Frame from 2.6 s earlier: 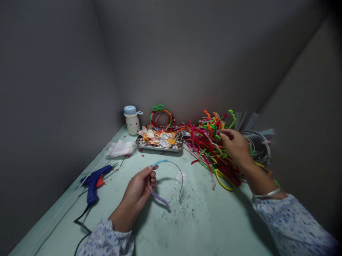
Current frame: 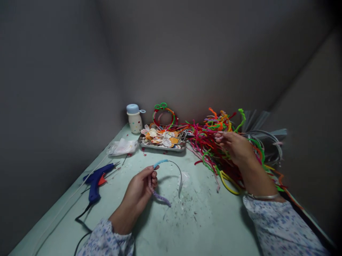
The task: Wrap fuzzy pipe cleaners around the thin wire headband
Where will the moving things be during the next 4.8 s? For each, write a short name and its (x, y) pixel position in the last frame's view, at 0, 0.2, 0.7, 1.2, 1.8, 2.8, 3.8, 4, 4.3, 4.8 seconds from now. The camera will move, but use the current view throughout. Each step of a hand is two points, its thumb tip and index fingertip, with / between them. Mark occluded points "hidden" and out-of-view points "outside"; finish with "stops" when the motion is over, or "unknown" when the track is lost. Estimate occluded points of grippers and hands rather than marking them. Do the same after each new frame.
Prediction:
light pink pipe cleaner: hidden hidden hidden hidden hidden (201, 150) (259, 136) (271, 124) (204, 189) (207, 211)
right hand: (222, 134)/(219, 134) (224, 133)/(222, 134) (223, 135)/(224, 133) (219, 141)/(218, 139) (231, 128)/(229, 128) (202, 150)/(202, 153) (232, 130)/(234, 127) (243, 126)/(246, 124) (189, 155)/(189, 157) (181, 199)/(179, 201)

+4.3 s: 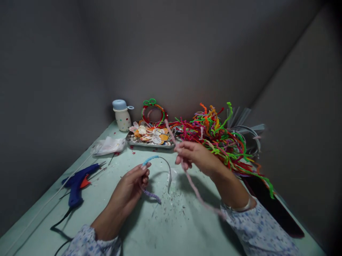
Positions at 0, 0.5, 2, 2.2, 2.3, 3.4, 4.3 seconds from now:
partly wrapped wire headband: (153, 157) (148, 157) (143, 157) (143, 157) (143, 157) (141, 154) (156, 172)
light pink pipe cleaner: (191, 183) (194, 205) (195, 205) (188, 207) (191, 207) (215, 178) (183, 140)
left hand: (147, 169)/(150, 165) (146, 166)/(149, 165) (147, 167)/(149, 167) (146, 167)/(149, 166) (146, 168)/(149, 166) (139, 160)/(147, 158) (150, 175)/(156, 175)
right hand: (177, 151)/(177, 153) (169, 195)/(167, 198) (217, 142)/(213, 134) (217, 141)/(212, 135) (213, 143)/(209, 137) (165, 157)/(163, 157) (162, 158)/(162, 160)

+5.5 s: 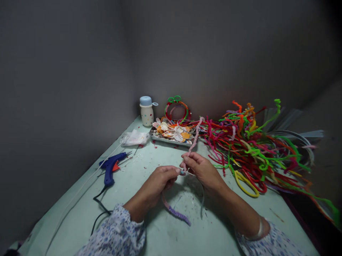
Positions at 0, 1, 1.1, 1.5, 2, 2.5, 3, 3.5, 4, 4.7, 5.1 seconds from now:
light pink pipe cleaner: (194, 143) (195, 139) (194, 140) (181, 148) (187, 147) (197, 145) (202, 137) (201, 137) (204, 138) (195, 145) (194, 146)
left hand: (180, 171)/(180, 178) (181, 175)/(182, 180) (181, 176)/(181, 180) (177, 172)/(176, 178) (181, 175)/(182, 180) stops
right hand: (184, 156)/(183, 159) (182, 159)/(180, 159) (181, 159)/(179, 158) (178, 168)/(177, 168) (184, 171)/(181, 172) (183, 173)/(181, 175) (184, 173)/(181, 176) (183, 175)/(182, 173) (184, 175)/(183, 175) stops

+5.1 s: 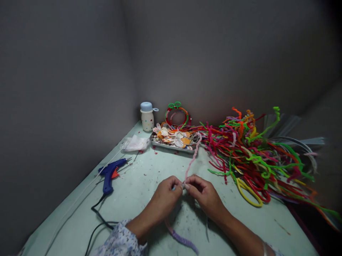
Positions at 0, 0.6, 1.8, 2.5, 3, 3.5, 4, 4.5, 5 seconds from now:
light pink pipe cleaner: (195, 154) (196, 151) (246, 157) (243, 166) (228, 229) (207, 227) (196, 229) stops
right hand: (185, 185)/(185, 187) (186, 185)/(184, 187) (186, 187)/(183, 186) (187, 182)/(189, 195) (184, 185)/(184, 190) stops

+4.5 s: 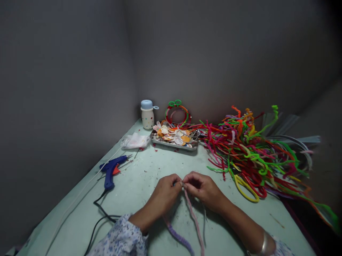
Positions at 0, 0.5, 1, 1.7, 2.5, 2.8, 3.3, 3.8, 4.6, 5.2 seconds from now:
light pink pipe cleaner: (196, 221) (196, 222) (196, 222) (196, 222) (195, 221) (197, 222) (204, 227) (224, 229) (231, 238) (234, 246)
left hand: (181, 183)/(182, 190) (180, 183)/(182, 189) (179, 183)/(181, 188) (179, 183)/(182, 188) (182, 179)/(183, 186) (183, 179)/(184, 185) (183, 178)/(184, 185) (183, 176)/(182, 185) (183, 178)/(182, 187) (184, 180)/(182, 189)
right hand: (184, 185)/(183, 184) (186, 185)/(183, 185) (187, 186)/(183, 184) (188, 187)/(183, 183) (188, 179)/(184, 179) (186, 181)/(185, 186) (185, 187)/(185, 194) (186, 184)/(188, 188) (186, 184)/(183, 183) (188, 187)/(183, 184)

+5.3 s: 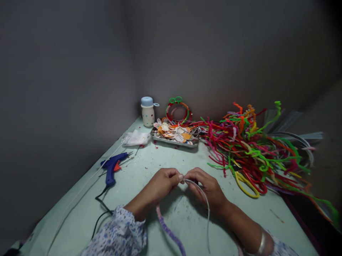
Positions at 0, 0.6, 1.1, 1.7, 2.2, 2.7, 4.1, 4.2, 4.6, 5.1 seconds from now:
partly wrapped wire headband: (182, 178) (182, 180) (183, 178) (170, 158) (178, 167) (184, 174) (182, 177) stops
light pink pipe cleaner: (234, 239) (229, 230) (228, 224) (227, 201) (218, 165) (210, 161) (199, 150) (202, 148) (199, 137) (233, 152)
left hand: (185, 176)/(182, 185) (186, 178)/(184, 186) (186, 177)/(186, 184) (169, 157)/(172, 162) (178, 165)/(181, 172) (187, 173)/(186, 181) (183, 177)/(183, 184) stops
right hand: (188, 183)/(183, 180) (186, 180)/(186, 179) (189, 177)/(187, 177) (199, 164)/(194, 168) (190, 173)/(186, 166) (188, 173)/(187, 176) (185, 176)/(186, 181) (184, 176)/(186, 182) (185, 177)/(186, 181) (186, 179)/(185, 180)

